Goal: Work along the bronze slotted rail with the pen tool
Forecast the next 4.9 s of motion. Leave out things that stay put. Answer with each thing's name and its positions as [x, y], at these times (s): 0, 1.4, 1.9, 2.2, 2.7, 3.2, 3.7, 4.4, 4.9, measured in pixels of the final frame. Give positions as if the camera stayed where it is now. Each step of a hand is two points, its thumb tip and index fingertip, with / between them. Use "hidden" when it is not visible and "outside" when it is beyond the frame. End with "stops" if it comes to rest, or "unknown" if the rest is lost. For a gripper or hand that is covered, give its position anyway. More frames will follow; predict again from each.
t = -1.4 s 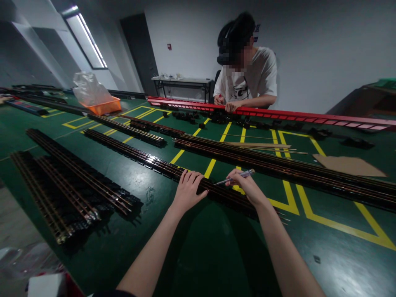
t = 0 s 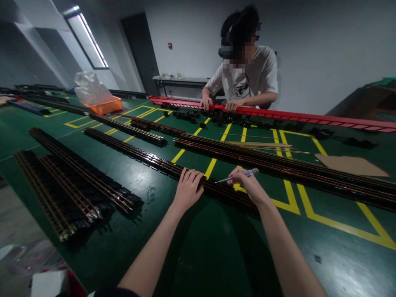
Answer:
bronze slotted rail: [171, 169] [167, 168] [166, 168] [166, 168] [166, 168] [166, 168] [163, 166] [161, 164] [160, 164]
left hand: [200, 184]/[204, 176] [192, 182]/[202, 175] [190, 182]/[200, 175] [190, 182]/[200, 175] [199, 186]/[203, 176] [202, 185]/[204, 176] [199, 183]/[205, 176] [194, 182]/[203, 175] [192, 181]/[201, 175]

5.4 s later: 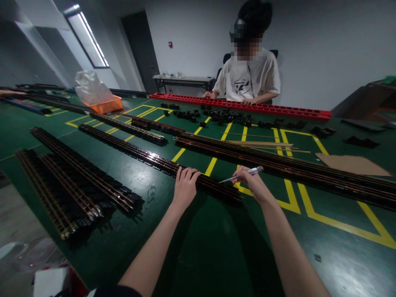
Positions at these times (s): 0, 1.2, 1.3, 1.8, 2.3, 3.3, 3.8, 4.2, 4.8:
bronze slotted rail: [160, 163] [160, 163] [160, 163] [156, 161] [154, 160] stops
left hand: [192, 180]/[201, 174] [204, 185]/[204, 175] [204, 185]/[204, 175] [199, 182]/[204, 174] [195, 181]/[202, 173] stops

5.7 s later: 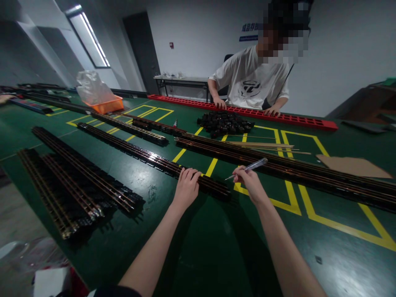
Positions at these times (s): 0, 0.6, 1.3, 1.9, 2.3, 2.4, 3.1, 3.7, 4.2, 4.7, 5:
silver pen tool: [247, 169] [203, 197] [212, 190] [256, 208] [259, 218] [258, 216] [266, 233] [267, 224] stops
bronze slotted rail: [153, 159] [145, 157] [140, 160] [160, 171] [170, 178] [170, 179] [171, 189] [176, 188] [186, 190] [198, 192] [199, 194]
left hand: [195, 181]/[202, 175] [196, 183]/[202, 175] [197, 187]/[207, 180] [211, 194]/[208, 180] [211, 191]/[210, 181] [211, 191]/[210, 183] [226, 209]/[222, 196] [223, 203]/[222, 189] [223, 205]/[221, 189] stops
right hand: [233, 170]/[234, 174] [204, 186]/[201, 185] [214, 191]/[211, 185] [259, 216]/[255, 208] [259, 218]/[257, 214] [257, 218]/[255, 214] [263, 238]/[262, 229] [272, 230]/[266, 221] [268, 230]/[264, 220] [271, 230]/[265, 220] [271, 228]/[269, 219]

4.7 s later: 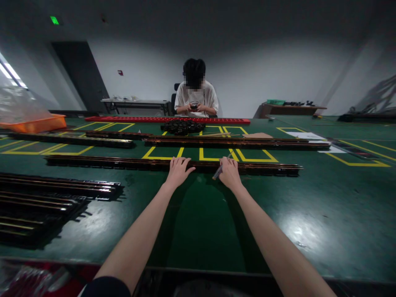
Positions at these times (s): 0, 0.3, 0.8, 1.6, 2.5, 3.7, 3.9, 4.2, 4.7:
silver pen tool: [221, 168] [222, 168] [221, 169] [223, 167] [224, 165] [228, 167] [230, 165] [235, 167] [241, 162]
bronze slotted rail: [173, 165] [175, 166] [189, 166] [203, 166] [214, 167] [230, 167] [231, 166] [236, 167] [236, 160]
left hand: [194, 167]/[190, 159] [194, 166]/[189, 158] [194, 166]/[189, 159] [193, 166]/[190, 159] [192, 166]/[189, 159] [191, 166]/[190, 159] [191, 166]/[189, 158] [185, 165]/[186, 160] [189, 159]/[189, 155]
right hand: [225, 170]/[220, 165] [224, 168]/[222, 164] [223, 170]/[221, 165] [224, 169]/[222, 163] [227, 168]/[225, 162] [229, 167]/[228, 162] [231, 168]/[231, 162] [235, 169]/[235, 165] [240, 162]/[239, 161]

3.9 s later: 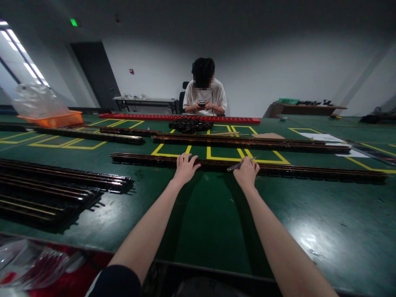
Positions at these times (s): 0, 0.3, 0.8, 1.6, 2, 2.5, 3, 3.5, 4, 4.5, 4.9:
silver pen tool: [239, 165] [244, 168] [251, 163] [248, 150] [249, 150] [239, 157] [214, 175] [197, 192] [202, 181] [200, 179] [205, 170]
bronze slotted rail: [240, 167] [246, 167] [243, 157] [244, 139] [246, 138] [244, 141] stops
bronze slotted rail: [56, 172] [56, 172] [56, 172] [56, 172] [56, 172] [56, 172] [56, 172] [41, 165] [76, 163] [107, 162] [112, 160]
left hand: [199, 164]/[198, 157] [193, 163]/[194, 158] [197, 157]/[197, 154] [203, 147]/[202, 143] [202, 146]/[200, 141] [198, 156]/[198, 153] [140, 167]/[149, 169] [103, 188]/[116, 181] [159, 175]/[162, 170] [168, 174]/[170, 161] [165, 172]/[165, 164]
right hand: [240, 168]/[240, 163] [245, 170]/[244, 165] [249, 163]/[248, 162] [247, 151]/[246, 149] [249, 150]/[248, 148] [239, 158]/[235, 155] [215, 174]/[209, 170] [198, 192]/[187, 179] [198, 178]/[194, 175] [198, 177]/[196, 173] [201, 175]/[204, 169]

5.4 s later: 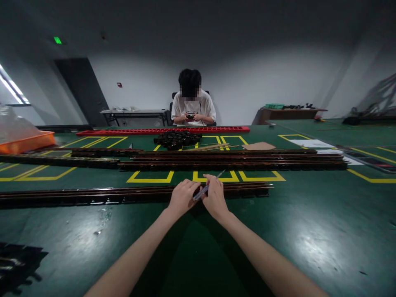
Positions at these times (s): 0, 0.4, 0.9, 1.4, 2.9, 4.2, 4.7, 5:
silver pen tool: [206, 188] [212, 194] [239, 183] [252, 181] [206, 184] [211, 180] [219, 178] [213, 182]
bronze slotted rail: [118, 196] [127, 196] [152, 193] [173, 188] [227, 180] stops
left hand: [197, 193]/[200, 186] [193, 196]/[198, 185] [184, 189]/[182, 179] [158, 187]/[157, 177] [196, 179]/[199, 176] [186, 179]/[183, 176] [165, 179]/[163, 172] [162, 180]/[155, 174]
right hand: [206, 189]/[203, 181] [210, 195]/[209, 192] [242, 189]/[235, 180] [255, 184]/[251, 177] [205, 182]/[205, 179] [211, 182]/[209, 178] [219, 179]/[215, 175] [213, 183]/[209, 178]

